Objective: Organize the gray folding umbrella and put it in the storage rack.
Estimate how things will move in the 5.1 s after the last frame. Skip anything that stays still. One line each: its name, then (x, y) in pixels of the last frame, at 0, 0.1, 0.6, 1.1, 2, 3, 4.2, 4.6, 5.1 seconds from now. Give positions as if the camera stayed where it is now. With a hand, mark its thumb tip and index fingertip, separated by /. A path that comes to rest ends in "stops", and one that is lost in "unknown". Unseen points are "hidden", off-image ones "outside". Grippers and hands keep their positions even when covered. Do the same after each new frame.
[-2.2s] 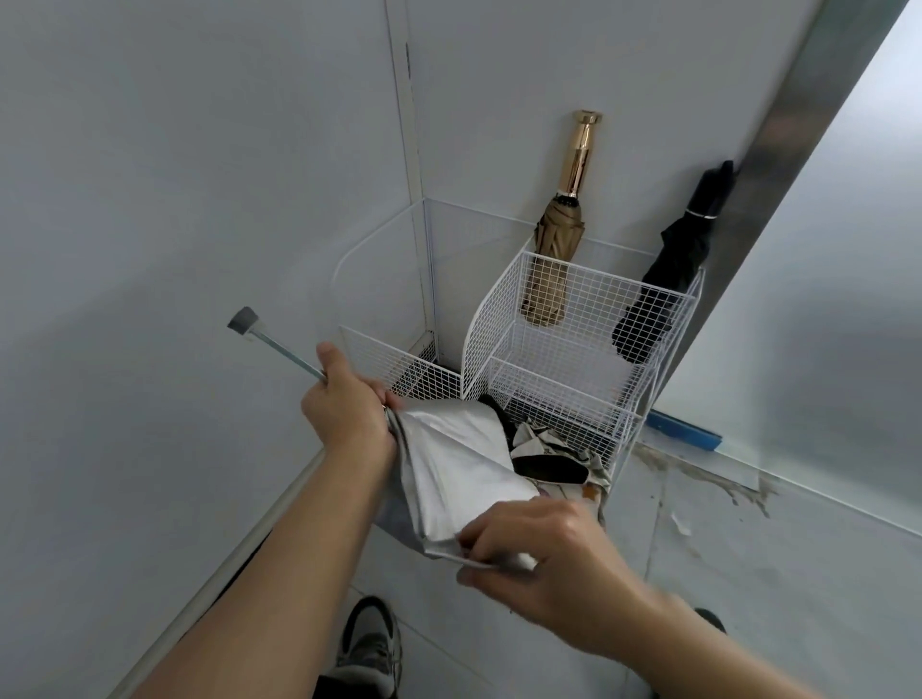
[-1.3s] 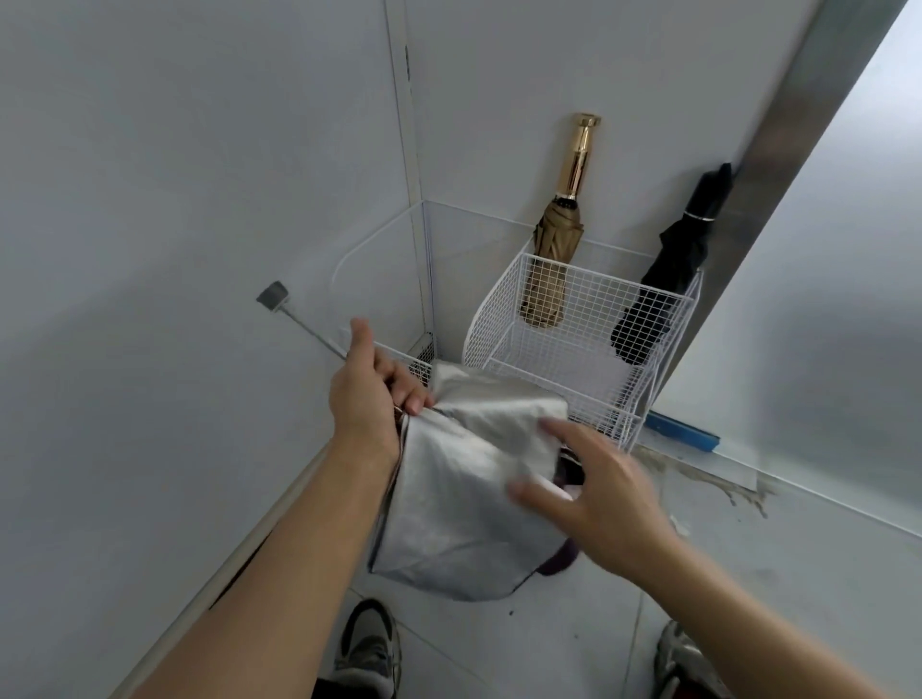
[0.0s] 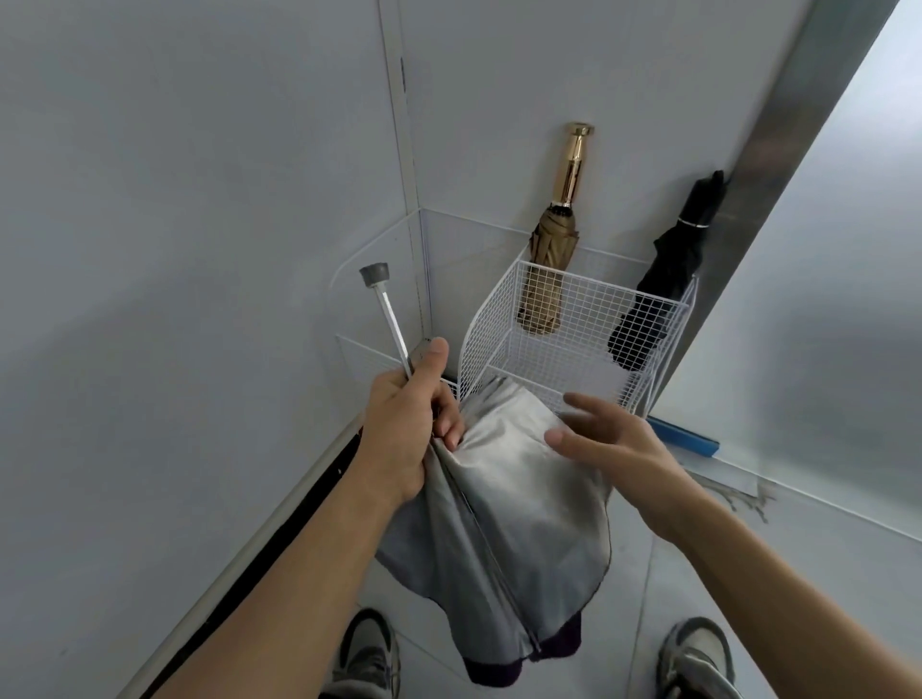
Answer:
gray folding umbrella: (490, 512) (492, 515) (433, 469) (461, 467) (493, 434) (493, 467) (513, 505) stops
left hand: (445, 340)/(435, 412) (442, 340)/(434, 411) (317, 354)/(332, 384) (364, 346)/(357, 380) (488, 383)/(438, 345) (467, 465)/(468, 448) (493, 530)/(479, 485) (484, 529)/(474, 496) (456, 524)/(462, 498)
right hand: (543, 442)/(548, 401) (546, 443)/(540, 432) (516, 517)/(517, 528) (502, 504)/(522, 452) (535, 471)/(556, 459) (529, 506)/(539, 449) (546, 538)/(566, 508) (545, 528)/(559, 488) (550, 537)/(547, 486)

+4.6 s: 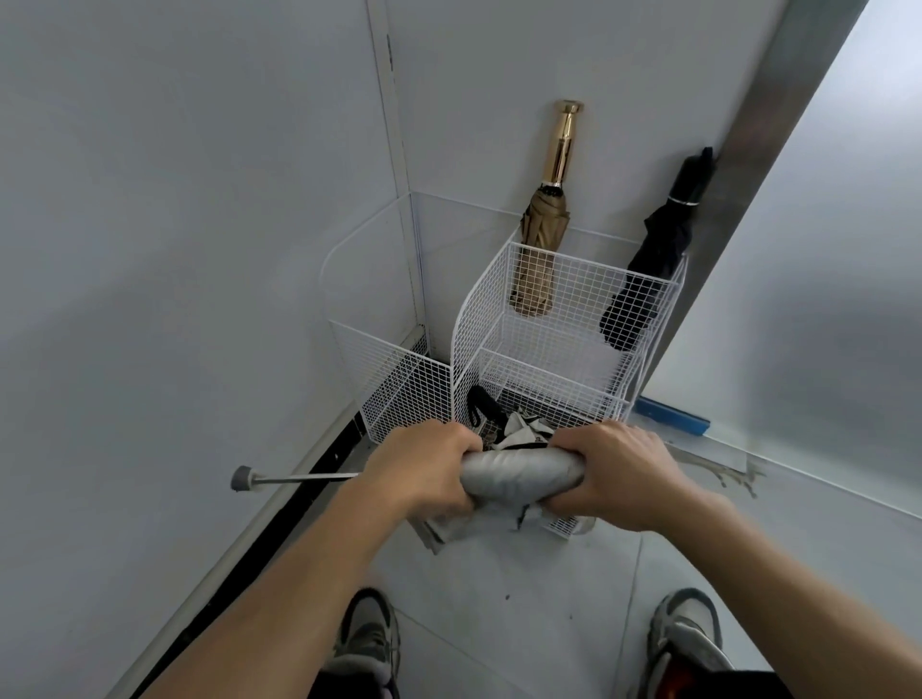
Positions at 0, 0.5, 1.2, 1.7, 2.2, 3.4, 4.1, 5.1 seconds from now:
gray folding umbrella: (501, 476) (502, 478) (499, 474) (494, 433) (496, 429) (489, 418) (504, 434) (511, 412)
left hand: (478, 504)/(468, 473) (451, 500)/(457, 475) (471, 481)/(475, 457) (461, 460)/(461, 443) (463, 441)/(464, 423) (458, 442)/(456, 423) (511, 491)/(515, 460) (520, 482)/(514, 459)
right hand: (537, 501)/(551, 463) (542, 510)/(540, 461) (550, 506)/(556, 482) (545, 397)/(554, 437) (555, 398)/(560, 402) (526, 408)/(533, 443) (537, 392)/(544, 411) (554, 386)/(560, 403)

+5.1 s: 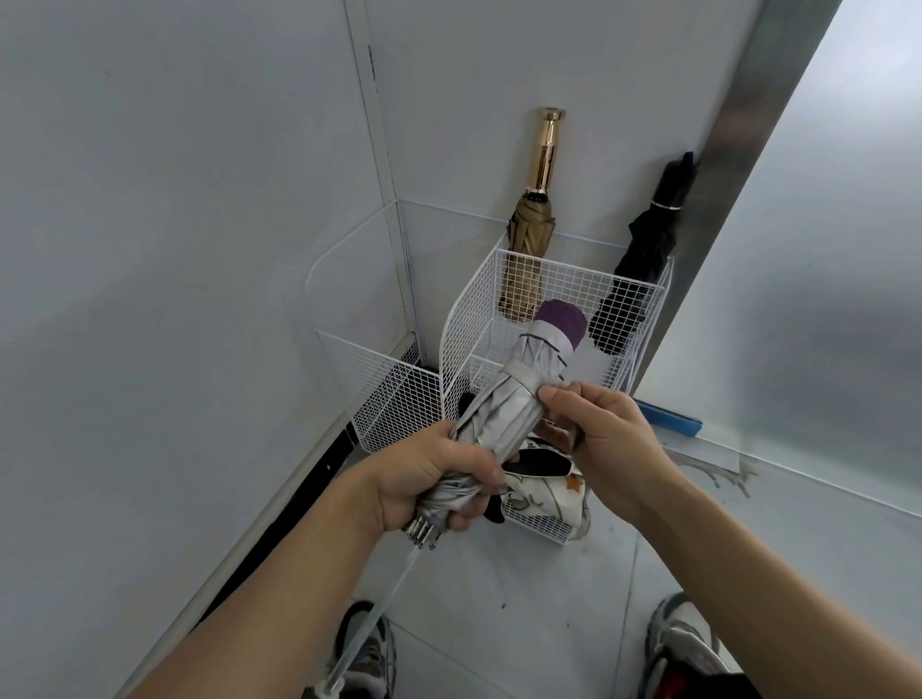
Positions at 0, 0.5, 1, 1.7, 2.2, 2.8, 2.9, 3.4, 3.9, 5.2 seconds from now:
gray folding umbrella: (496, 422) (494, 411) (493, 407) (492, 426) (502, 431) (510, 428) (515, 428) (533, 427) (570, 397) (539, 318)
left hand: (505, 494)/(499, 470) (499, 464)/(488, 428) (490, 458)/(483, 425) (499, 475)/(492, 454) (506, 474)/(497, 458) (522, 463)/(519, 474) (524, 456)/(543, 479) (512, 454)/(519, 469) (352, 352)/(404, 360) (421, 325)/(431, 333)
right hand: (538, 394)/(545, 412) (544, 384)/(536, 408) (545, 390)/(551, 419) (548, 388)/(543, 407) (557, 391)/(552, 403) (546, 383)/(537, 413) (549, 377)/(516, 401) (567, 362)/(550, 374) (616, 355)/(601, 368) (530, 357)/(549, 346)

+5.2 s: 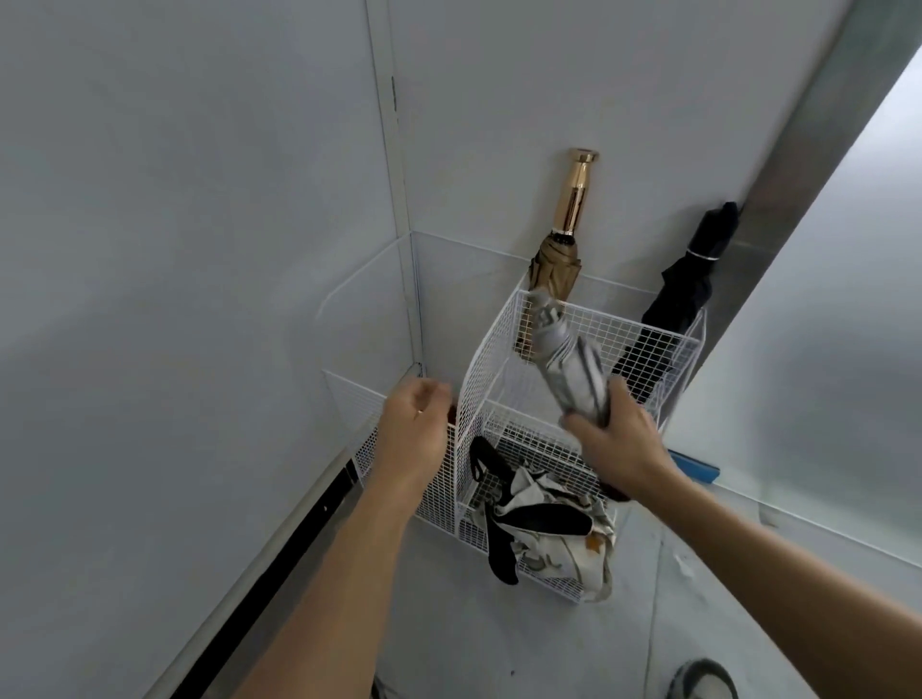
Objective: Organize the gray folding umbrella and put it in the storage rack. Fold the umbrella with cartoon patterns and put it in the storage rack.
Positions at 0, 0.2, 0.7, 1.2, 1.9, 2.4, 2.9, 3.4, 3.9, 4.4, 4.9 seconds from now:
gray folding umbrella: (576, 378) (595, 271) (527, 351) (526, 353) (516, 351) stops
black and white cartoon-patterned umbrella: (545, 526) (545, 526) (545, 526) (545, 526) (545, 526) (547, 533) (540, 518) (560, 472) (528, 517) (579, 522) (578, 543)
left hand: (445, 380)/(455, 388) (464, 381)/(473, 365) (470, 378)/(476, 369) (477, 390)/(475, 363) (468, 404)/(466, 381) (470, 413)/(471, 390) (459, 420)/(460, 391) (493, 444)/(482, 448) (429, 456)/(454, 456) (400, 443)/(398, 435) (553, 505)/(531, 457)
right hand: (561, 416)/(582, 404) (569, 288)/(589, 294) (503, 367)/(523, 373) (512, 369)/(529, 376) (522, 370)/(536, 374) (499, 489)/(540, 476) (515, 479)/(541, 461) (586, 415)/(596, 394) (672, 422)/(626, 427) (660, 437)/(662, 453) (622, 456)/(621, 470)

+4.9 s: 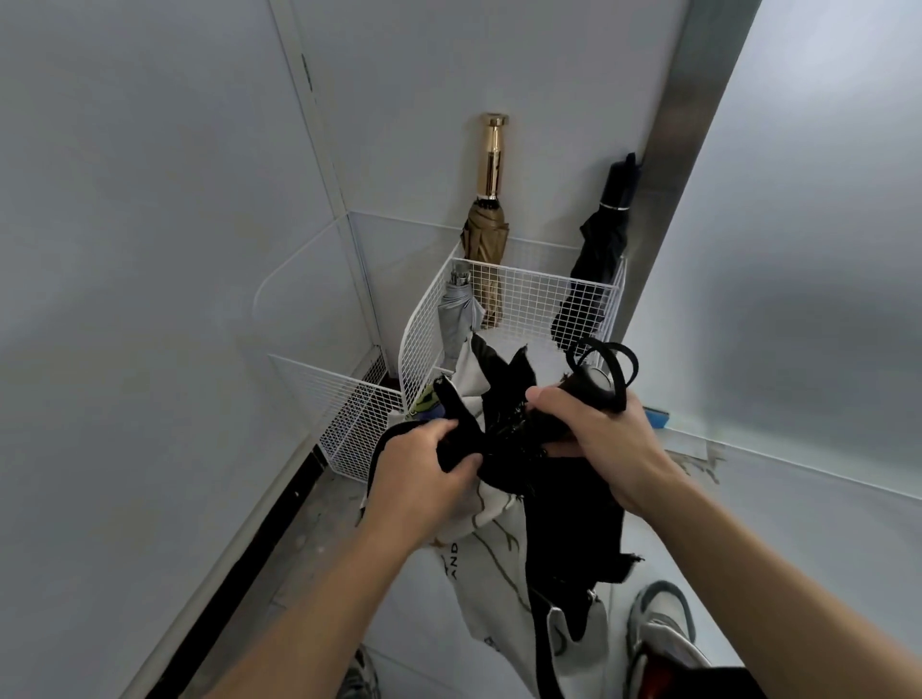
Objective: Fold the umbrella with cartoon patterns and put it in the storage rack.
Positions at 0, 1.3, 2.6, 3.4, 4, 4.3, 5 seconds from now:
black and white cartoon-patterned umbrella: (511, 483) (480, 482) (416, 475) (416, 498) (438, 502) (415, 490) (382, 498)
left hand: (479, 448)/(460, 409) (338, 375)/(318, 382) (425, 443)/(418, 403) (424, 398)/(400, 385) (469, 404)/(438, 395) (419, 368)/(387, 374) (394, 386)/(370, 375)
right hand: (527, 391)/(530, 405) (532, 402)/(541, 415) (585, 361)/(581, 363) (553, 497)/(504, 447) (500, 418)/(510, 432) (475, 405)/(509, 384) (425, 469)/(405, 437)

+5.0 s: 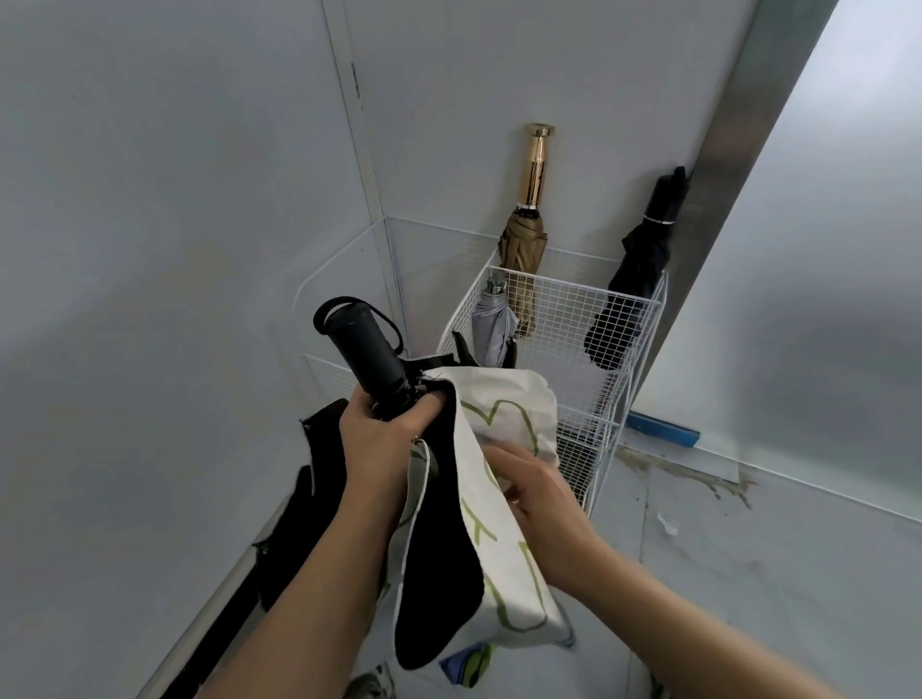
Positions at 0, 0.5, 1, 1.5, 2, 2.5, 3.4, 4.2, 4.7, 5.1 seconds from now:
black and white cartoon-patterned umbrella: (439, 512) (406, 509) (435, 515) (445, 511) (444, 507) (476, 510) (445, 515) (471, 527) (455, 533) (429, 519)
left hand: (435, 394)/(414, 381) (403, 389)/(389, 386) (451, 386)/(442, 403) (502, 404)/(484, 418) (440, 383)/(435, 396) (483, 406)/(466, 392) (434, 398)/(422, 405) (484, 408)/(463, 412) (458, 448)/(439, 430) (430, 434)/(424, 422)
right hand: (465, 480)/(444, 446) (544, 419)/(532, 388) (471, 492)/(477, 486) (486, 476)/(503, 492) (451, 537)/(473, 437) (513, 526)/(501, 488) (586, 420)/(585, 401) (492, 479)/(493, 492) (545, 460)/(541, 433) (545, 433)/(547, 441)

